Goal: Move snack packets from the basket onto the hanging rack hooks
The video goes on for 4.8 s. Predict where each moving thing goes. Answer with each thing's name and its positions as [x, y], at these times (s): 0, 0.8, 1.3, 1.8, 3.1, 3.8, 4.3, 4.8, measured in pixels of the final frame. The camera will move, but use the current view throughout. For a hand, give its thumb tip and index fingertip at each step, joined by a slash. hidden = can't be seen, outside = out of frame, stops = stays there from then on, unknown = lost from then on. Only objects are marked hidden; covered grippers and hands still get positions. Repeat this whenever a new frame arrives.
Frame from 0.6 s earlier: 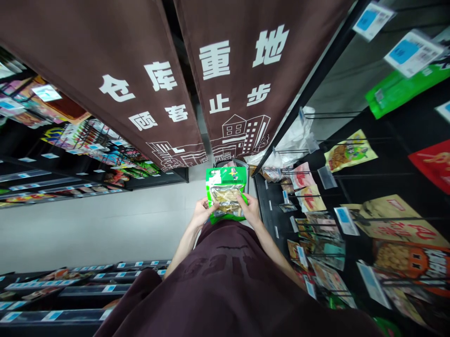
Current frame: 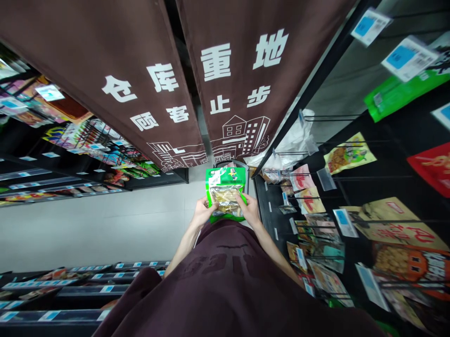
green chicken feet snack packet: [226, 194] [234, 193] [234, 192] [234, 193] [235, 189] [227, 191] [229, 198] [232, 203]
left hand: [222, 204]/[218, 200] [231, 210]/[228, 203] [231, 211]/[228, 204] [231, 211]/[228, 203] [231, 206]/[228, 200] [214, 196]/[214, 197] [229, 208]/[235, 209] [212, 197]/[219, 193]
right hand: [237, 197]/[234, 199] [244, 196]/[242, 200] [244, 197]/[244, 202] [244, 196]/[245, 202] [246, 193]/[242, 192] [245, 194]/[241, 194] [239, 198]/[237, 195] [244, 193]/[241, 194]

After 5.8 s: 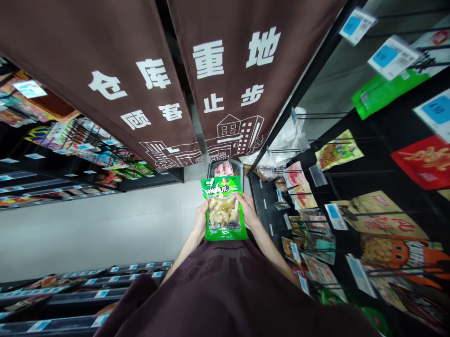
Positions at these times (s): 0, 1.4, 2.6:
green chicken feet snack packet: [224, 209] [207, 195] [219, 195]
left hand: [209, 199]/[216, 201] [194, 191]/[200, 194] [214, 204]/[204, 189]
right hand: [236, 193]/[233, 196] [219, 207]/[219, 200] [221, 205]/[220, 195]

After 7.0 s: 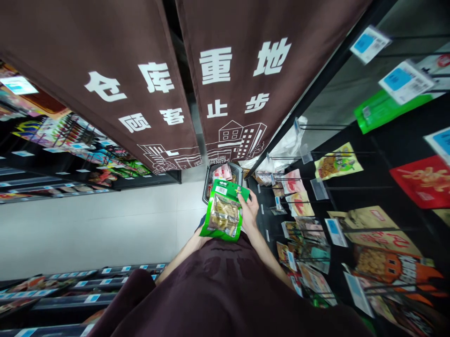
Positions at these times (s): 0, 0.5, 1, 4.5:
green chicken feet snack packet: [225, 211] [217, 204] [231, 208] outside
left hand: [215, 221]/[220, 221] [215, 201]/[222, 198] [232, 216]/[227, 196] [305, 115]/[331, 69]
right hand: [240, 196]/[247, 189] [225, 205]/[225, 193] [239, 202]/[227, 202] [387, 53]/[362, 59]

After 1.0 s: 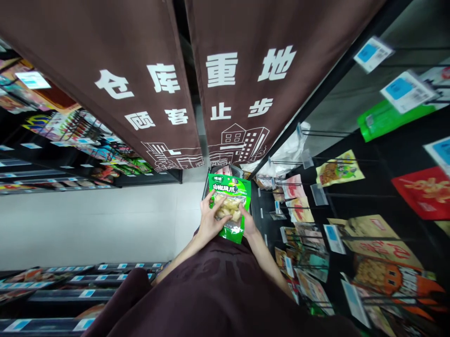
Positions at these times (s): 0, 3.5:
green chicken feet snack packet: [229, 206] outside
left hand: [231, 216]/[226, 196] [306, 119]/[332, 75]
right hand: [238, 203]/[226, 202] [386, 62]/[363, 66]

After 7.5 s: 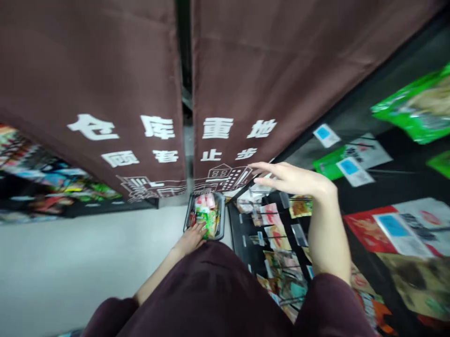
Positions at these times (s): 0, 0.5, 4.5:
left hand: [204, 240]/[208, 230] [188, 242]/[190, 232] unknown

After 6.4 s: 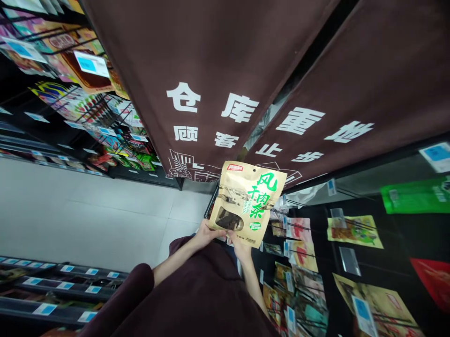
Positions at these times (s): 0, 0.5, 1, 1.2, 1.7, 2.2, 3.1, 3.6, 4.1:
beige dried meat strips packet: [247, 203] [239, 206] [241, 208] [242, 209] [239, 212] [235, 211] [238, 200] [240, 205] [239, 210]
left hand: [227, 232]/[225, 238] [219, 227]/[220, 235] [220, 232]/[219, 241] [221, 234]/[219, 244] [217, 231]/[218, 240] [215, 226]/[215, 238] [219, 231]/[218, 240] [219, 232]/[219, 239] [218, 235]/[218, 243]
right hand: [229, 229]/[230, 243] [226, 228]/[226, 246] [227, 234]/[227, 252] [229, 236]/[229, 255] [227, 237]/[224, 253] [225, 235]/[222, 251] [227, 233]/[223, 249] [228, 234]/[224, 251] [228, 238]/[225, 256]

